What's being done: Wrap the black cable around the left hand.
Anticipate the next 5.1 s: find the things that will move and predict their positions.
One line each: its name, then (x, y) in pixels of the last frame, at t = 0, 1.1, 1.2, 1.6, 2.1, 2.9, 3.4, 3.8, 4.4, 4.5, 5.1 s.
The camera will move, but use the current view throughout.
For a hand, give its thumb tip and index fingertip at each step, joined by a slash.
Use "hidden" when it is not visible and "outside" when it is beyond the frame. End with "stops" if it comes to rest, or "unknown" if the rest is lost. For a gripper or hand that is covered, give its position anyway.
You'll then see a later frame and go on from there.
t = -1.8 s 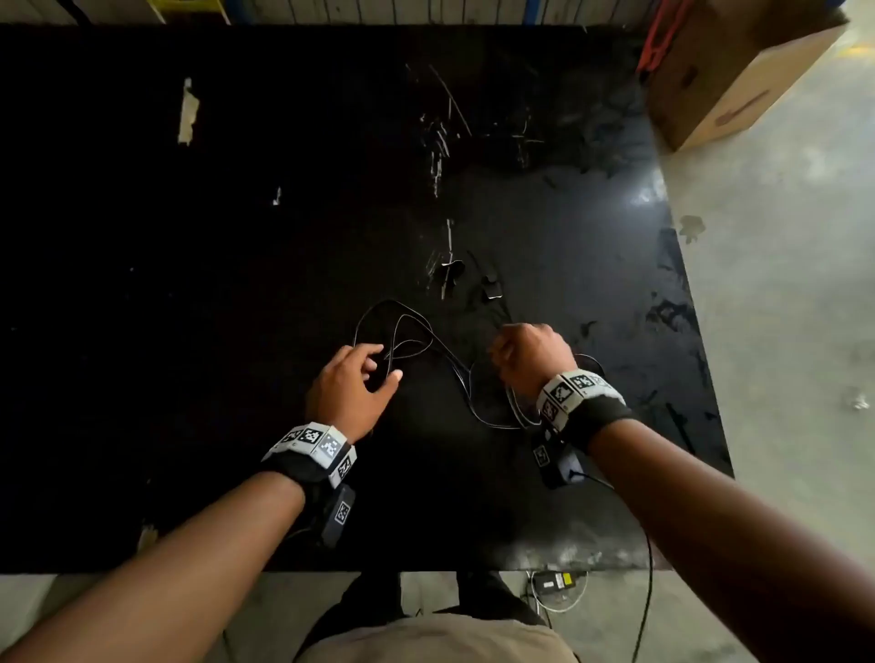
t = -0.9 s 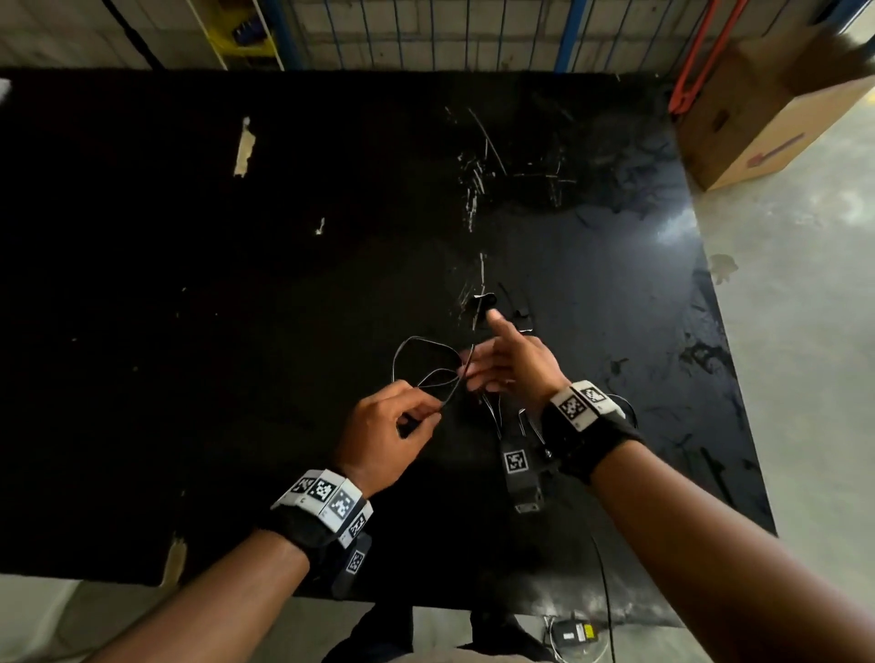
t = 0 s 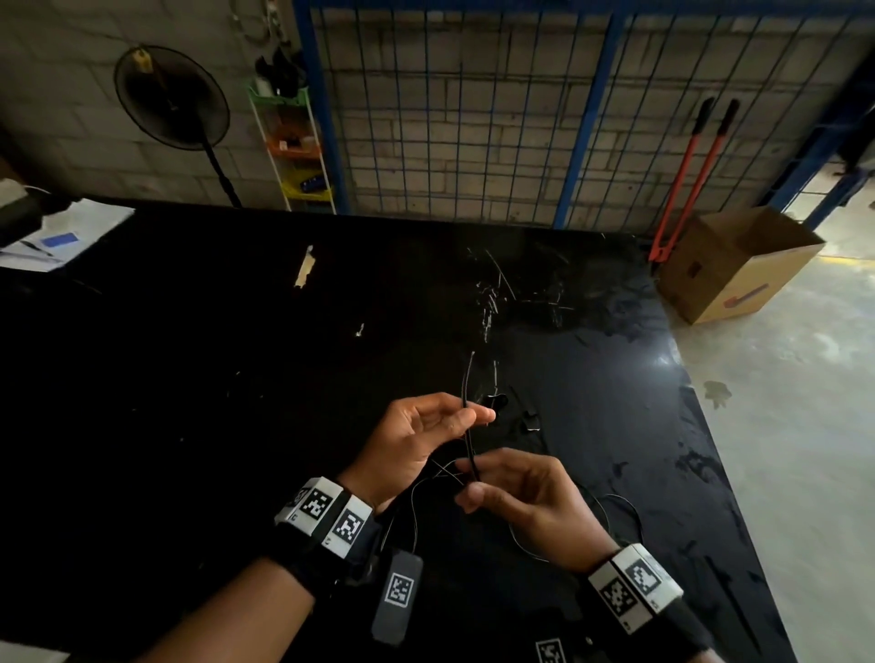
black cable: (472, 465) (483, 442) (482, 432) (483, 428) (442, 439) (455, 440) (455, 433) (460, 425) (427, 387) (424, 395) (459, 480)
left hand: (464, 412)/(480, 414) (454, 364)/(487, 353) (427, 344)/(463, 326) (331, 295)/(365, 269) (370, 323)/(421, 302) (454, 434)/(485, 434) (457, 417)/(483, 412) (452, 408)/(481, 393) (389, 323)/(432, 290) (402, 331)/(449, 300) (463, 446)/(499, 442)
right hand: (475, 487)/(463, 466) (493, 441)/(470, 430) (500, 437)/(475, 421) (525, 446)/(506, 432) (523, 435)/(516, 439) (495, 403)/(492, 410) (497, 435)/(485, 435) (507, 460)/(488, 447) (495, 490)/(478, 496) (499, 481)/(490, 494) (490, 402)/(497, 408)

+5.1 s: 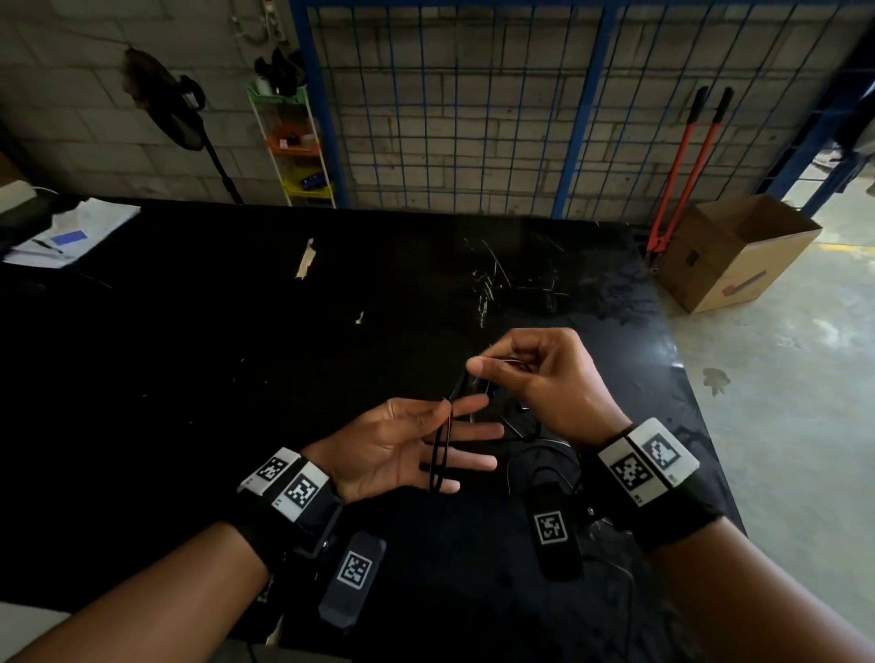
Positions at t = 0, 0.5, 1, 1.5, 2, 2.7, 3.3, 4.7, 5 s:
black cable: (446, 435) (401, 370) (373, 325) (439, 425) (441, 435) (395, 331) (407, 382) (418, 373) (381, 323)
left hand: (449, 403)/(483, 402) (376, 326)/(413, 307) (347, 274)/(390, 254) (437, 376)/(488, 372) (445, 409)/(478, 409) (360, 293)/(398, 269) (394, 327)/(446, 316) (399, 341)/(439, 331) (345, 287)/(388, 260)
right hand: (472, 363)/(480, 369) (457, 424)/(433, 411) (474, 456)/(454, 458) (488, 383)/(486, 400) (463, 360)/(473, 369) (471, 433)/(442, 426) (518, 387)/(514, 410) (451, 375)/(429, 363) (461, 435)/(435, 423)

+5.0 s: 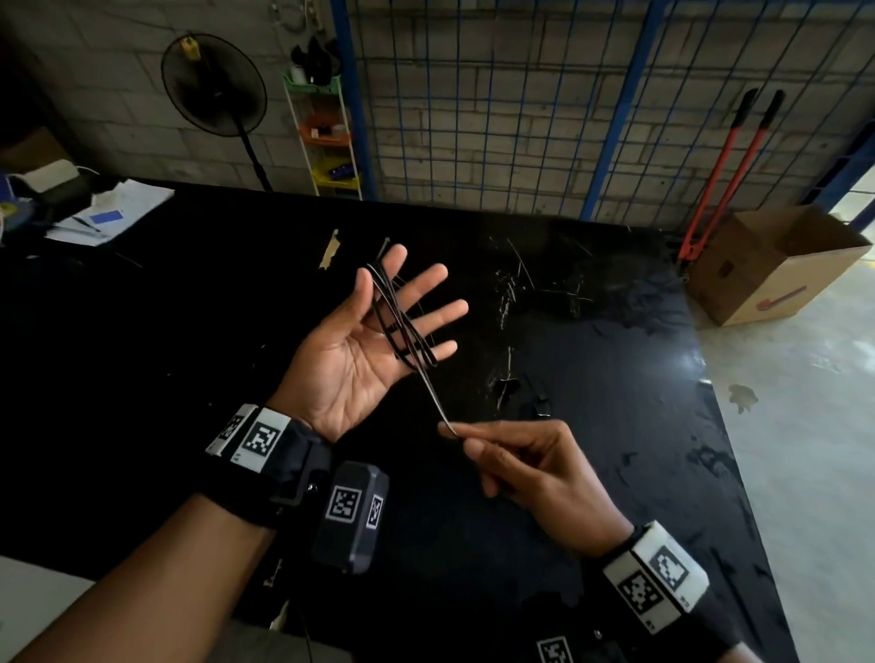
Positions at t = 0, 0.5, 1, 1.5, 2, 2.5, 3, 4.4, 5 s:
black cable: (402, 323) (457, 413) (467, 416) (447, 355) (437, 342) (494, 468) (471, 407) (432, 381) (454, 428)
left hand: (367, 283)/(412, 258) (459, 376)/(503, 377) (467, 392)/(499, 397) (424, 323)/(458, 310) (421, 293)/(475, 281) (502, 451)/(526, 467) (474, 387)/(493, 391) (423, 333)/(479, 324) (445, 402)/(478, 405)
right hand: (477, 442)/(451, 428) (519, 382)/(528, 395) (492, 364)/(498, 385) (508, 422)/(488, 401) (501, 442)/(479, 446) (511, 400)/(532, 403) (518, 395)/(503, 385) (510, 413)/(509, 434) (485, 377)/(491, 390)

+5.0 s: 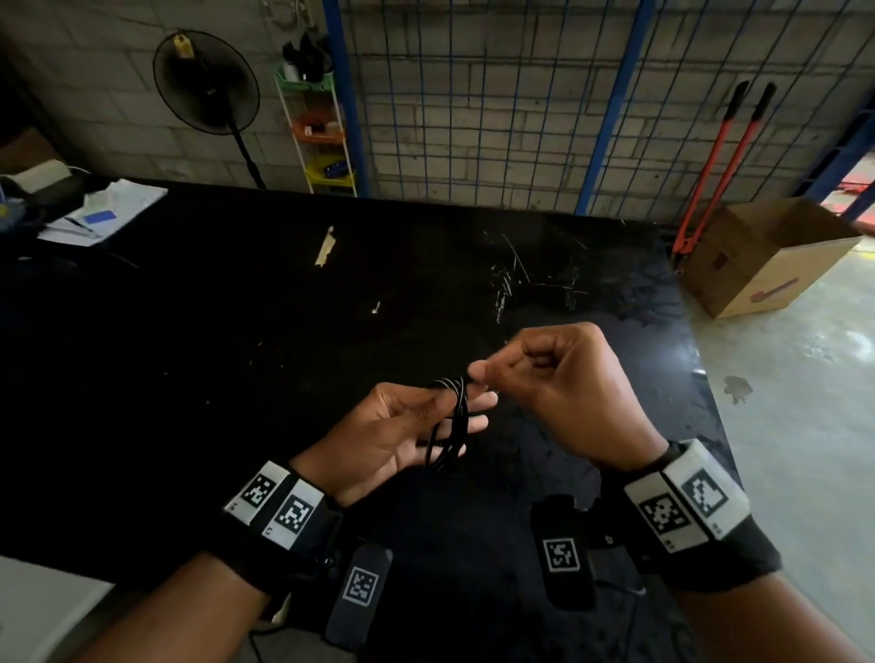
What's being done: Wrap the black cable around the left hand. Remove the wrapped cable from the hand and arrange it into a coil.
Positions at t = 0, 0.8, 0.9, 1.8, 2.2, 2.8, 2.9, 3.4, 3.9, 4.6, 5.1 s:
black cable: (451, 417) (392, 322) (402, 333) (452, 399) (431, 341) (467, 425) (483, 453) (466, 389) (424, 362) (444, 376) (458, 391)
left hand: (442, 392)/(475, 394) (369, 283)/(416, 265) (384, 290)/(435, 276) (442, 376)/(469, 370) (394, 311)/(431, 296) (468, 374)/(512, 383) (482, 407)/(517, 418) (468, 370)/(479, 390) (395, 332)/(425, 324) (414, 346)/(453, 337) (433, 356)/(466, 352)
right hand: (481, 366)/(488, 378) (492, 445)/(472, 446) (495, 445)/(481, 454) (498, 381)/(504, 399) (492, 423)/(471, 422) (528, 399)/(527, 419) (525, 385)/(533, 401) (493, 375)/(492, 383) (475, 427)/(462, 414) (480, 414)/(477, 417) (499, 415)/(477, 412)

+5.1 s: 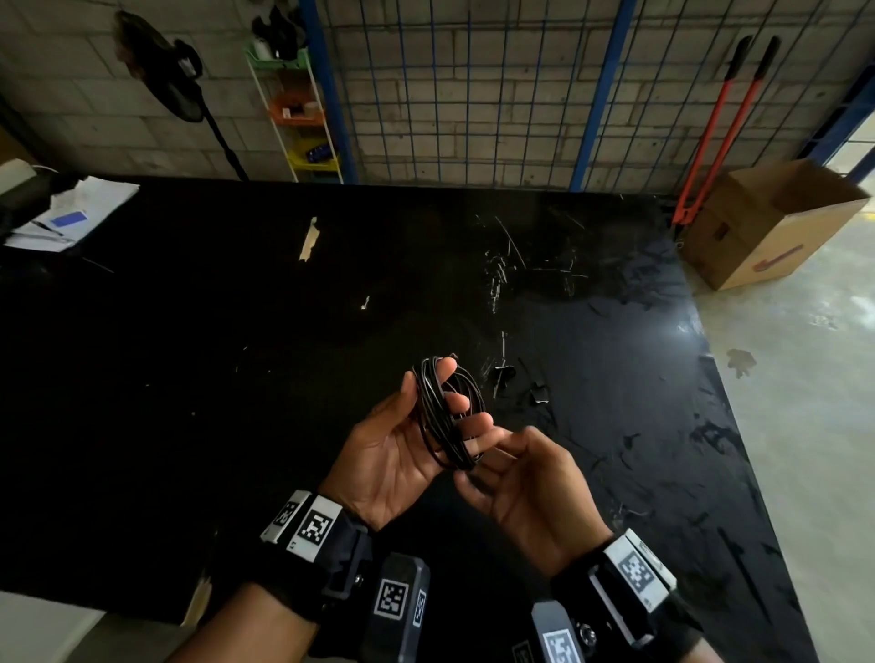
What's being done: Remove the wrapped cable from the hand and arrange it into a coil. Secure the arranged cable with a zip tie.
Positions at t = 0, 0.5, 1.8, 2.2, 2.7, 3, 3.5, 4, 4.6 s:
black cable: (448, 411) (469, 415) (481, 468) (467, 481) (444, 459) (437, 448) (438, 433) (470, 412) (471, 416)
black cable tie: (540, 394) (540, 394) (540, 394) (540, 394) (540, 394) (529, 382) (548, 416) (494, 432) (500, 384)
left hand: (417, 376)/(456, 366) (439, 385)/(478, 387) (476, 420)/(486, 420) (462, 437)/(477, 440) (436, 424)/(445, 424) (427, 418)/(436, 416) (429, 400)/(435, 397) (473, 394)/(478, 390) (482, 405)/(485, 391)
right hand: (495, 434)/(471, 433) (500, 421)/(481, 420) (512, 447)/(514, 424) (493, 463)/(494, 441) (548, 397)/(560, 388) (533, 388)/(533, 369) (554, 424)/(550, 418) (497, 436)/(502, 436) (495, 418)/(513, 405)

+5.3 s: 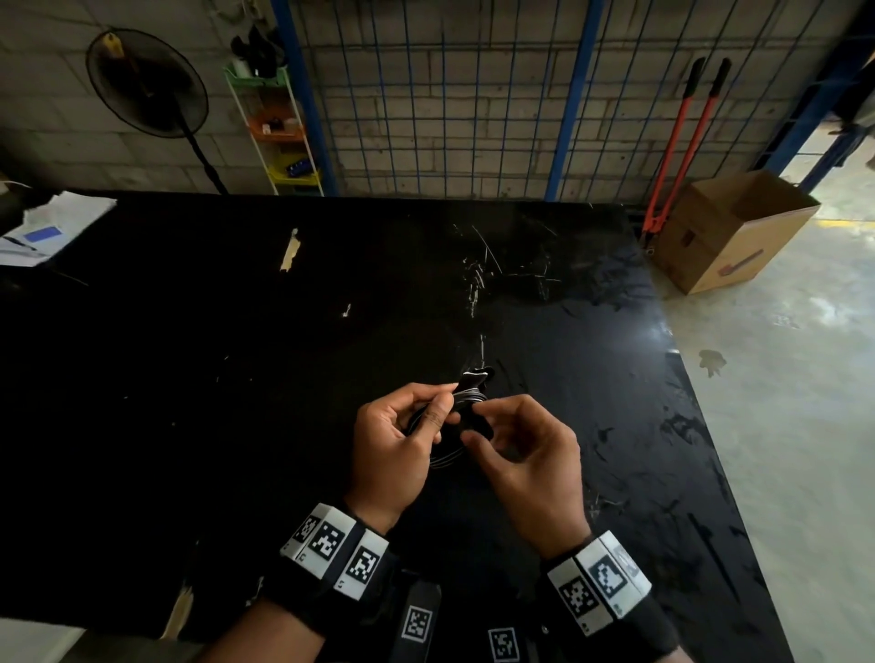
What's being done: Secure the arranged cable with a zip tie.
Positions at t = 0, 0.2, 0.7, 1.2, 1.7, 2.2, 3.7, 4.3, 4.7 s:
black cable: (451, 428) (452, 435) (453, 447) (458, 449) (449, 389) (449, 440) (400, 441) (415, 405) (433, 407)
black cable tie: (473, 381) (473, 386) (481, 407) (491, 406) (498, 400) (450, 488) (392, 450) hidden hidden
black cable tie: (488, 372) (488, 372) (488, 372) (488, 372) (488, 372) (488, 372) (472, 371) (440, 428) (450, 415)
left hand: (443, 397)/(455, 389) (446, 401)/(458, 395) (455, 418)/(465, 416) (462, 421)/(470, 406) (425, 390)/(440, 384) (436, 417)/(453, 419) (393, 413)/(393, 415) (409, 389)/(405, 392) (437, 396)/(431, 400)
right hand: (465, 436)/(476, 413) (480, 431)/(479, 415) (491, 421)/(489, 413) (494, 419)/(511, 393) (506, 410)/(519, 392) (473, 427)/(477, 369) (480, 373)/(475, 371) (452, 434)/(461, 430) (446, 416)/(450, 415)

